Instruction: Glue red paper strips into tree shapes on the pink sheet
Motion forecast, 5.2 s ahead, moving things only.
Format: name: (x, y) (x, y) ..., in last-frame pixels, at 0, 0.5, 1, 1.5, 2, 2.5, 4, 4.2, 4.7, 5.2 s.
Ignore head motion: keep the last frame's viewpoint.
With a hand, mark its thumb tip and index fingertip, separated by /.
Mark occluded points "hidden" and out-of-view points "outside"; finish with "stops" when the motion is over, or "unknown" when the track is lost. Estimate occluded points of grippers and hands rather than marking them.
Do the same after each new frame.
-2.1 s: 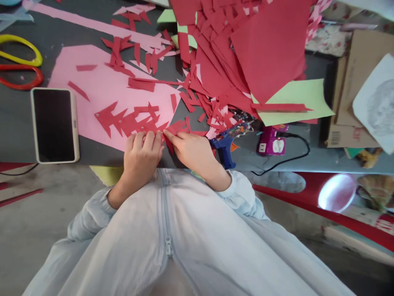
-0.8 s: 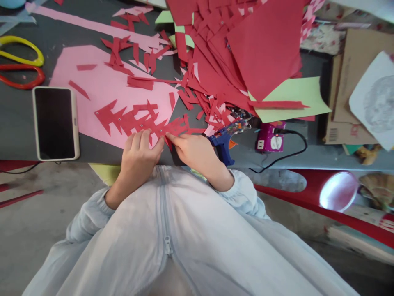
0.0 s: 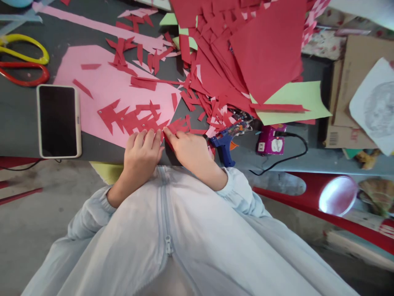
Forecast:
red paper strip tree: (143, 123) (143, 123) (143, 123) (143, 123) (143, 123) (139, 125) (123, 85) (134, 97) (142, 105) (142, 108)
left hand: (162, 147)/(162, 132) (163, 146)/(163, 131) (162, 150)/(165, 135) (163, 151)/(165, 134) (116, 126)/(116, 118) (110, 123)/(105, 116) (60, 57)/(47, 59) (76, 87)/(71, 87) (96, 108)/(95, 115) (96, 108)/(96, 116)
right hand: (174, 140)/(166, 128) (177, 140)/(169, 126) (179, 144)/(169, 132) (184, 155)/(173, 149) (192, 145)/(181, 142) (183, 142)/(175, 141) (172, 122)/(175, 104) (181, 116)/(183, 94) (192, 105)/(198, 93) (189, 109)/(194, 101)

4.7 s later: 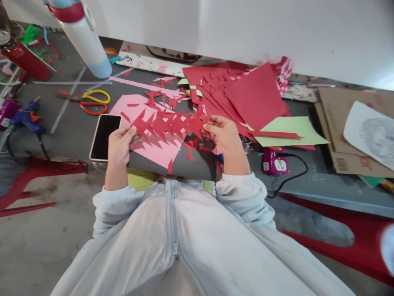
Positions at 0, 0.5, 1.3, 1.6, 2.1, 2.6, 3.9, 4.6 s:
left hand: (139, 124)/(135, 130) (138, 125)/(135, 131) (139, 125)/(136, 129) (139, 129)/(135, 129) (138, 130)/(135, 129) (138, 130)/(135, 129) (134, 130)/(129, 128) (134, 132)/(129, 130)
right hand: (203, 126)/(207, 119) (200, 129)/(204, 125) (199, 132)/(206, 123) (199, 133)/(206, 124) (199, 135)/(205, 124) (199, 134)/(204, 124) (199, 131)/(205, 124) (201, 131)/(204, 127)

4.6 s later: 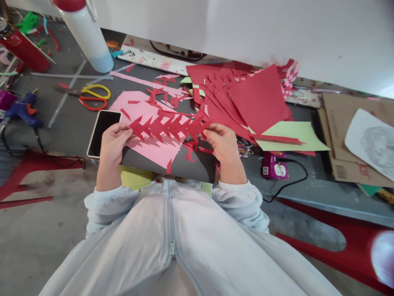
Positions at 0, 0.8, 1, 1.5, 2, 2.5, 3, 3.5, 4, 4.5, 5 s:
red paper strip tree: (166, 127) (160, 141) (162, 141) (162, 139) (157, 137) (155, 136) (152, 131) (150, 128) stops
left hand: (134, 130)/(129, 128) (129, 132)/(130, 137) (135, 138)/(132, 133) (135, 138)/(134, 129) (134, 135)/(133, 124) (140, 132)/(136, 119) (136, 127)/(131, 116) (138, 117)/(131, 109) (155, 131)/(148, 131) (149, 128)/(145, 125) (146, 128)/(143, 126)
right hand: (202, 132)/(206, 128) (206, 132)/(206, 129) (205, 133)/(204, 130) (190, 140)/(188, 136) (172, 136)/(170, 125) (143, 128)/(144, 118) (161, 119)/(156, 116) (151, 135)/(148, 113) (155, 130)/(153, 117) (162, 120)/(165, 117) (175, 114)/(175, 120)

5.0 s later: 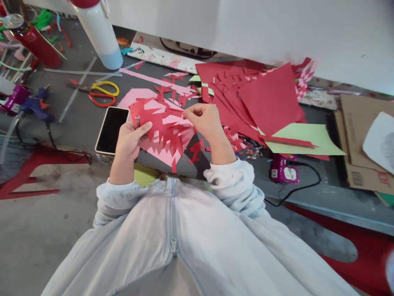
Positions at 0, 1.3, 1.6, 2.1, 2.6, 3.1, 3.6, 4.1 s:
left hand: (155, 124)/(151, 122) (162, 127)/(157, 130) (167, 128)/(161, 129) (162, 126)/(156, 129) (157, 121)/(151, 124) stops
right hand: (183, 112)/(183, 117) (173, 111)/(174, 119) (160, 125)/(164, 127) (189, 105)/(188, 112) (172, 133)/(170, 129) (161, 128)/(164, 126) (162, 130)/(169, 128) (173, 127)/(174, 128)

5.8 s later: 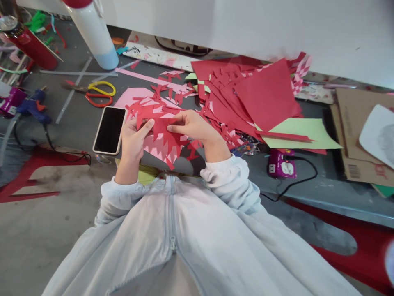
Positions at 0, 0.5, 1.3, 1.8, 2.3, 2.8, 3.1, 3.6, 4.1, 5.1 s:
left hand: (157, 119)/(151, 122) (164, 124)/(158, 126) (159, 120)/(154, 123) (158, 119)/(153, 122) (166, 122)/(159, 124) (166, 122)/(159, 124) (158, 118)/(152, 122) (159, 117)/(153, 121) (160, 118)/(154, 121) (155, 117)/(149, 120)
right hand: (164, 131)/(169, 132) (164, 127)/(166, 128) (172, 126)/(168, 121) (169, 135)/(172, 134) (165, 137)/(176, 135) (164, 138)/(174, 136) (173, 135)/(175, 134) (167, 138)/(172, 133) (169, 124)/(184, 134) (177, 128)/(178, 125)

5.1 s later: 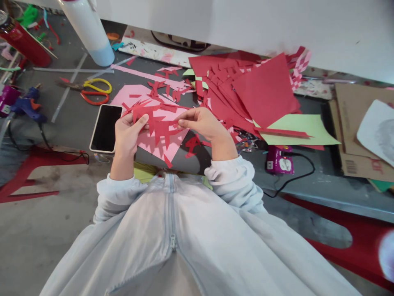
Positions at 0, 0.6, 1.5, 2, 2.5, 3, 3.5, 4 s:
left hand: (152, 114)/(146, 118) (157, 117)/(153, 120) (160, 128)/(153, 132) (151, 133)/(146, 144) (168, 131)/(161, 133) (163, 128)/(152, 133) (169, 129)/(158, 136) (168, 128)/(160, 132)
right hand: (174, 126)/(175, 123) (162, 132)/(174, 135) (171, 125)/(180, 132) (171, 124)/(178, 130) (169, 134)/(177, 138) (182, 128)/(186, 128) (161, 133)/(179, 132) (162, 124)/(180, 132)

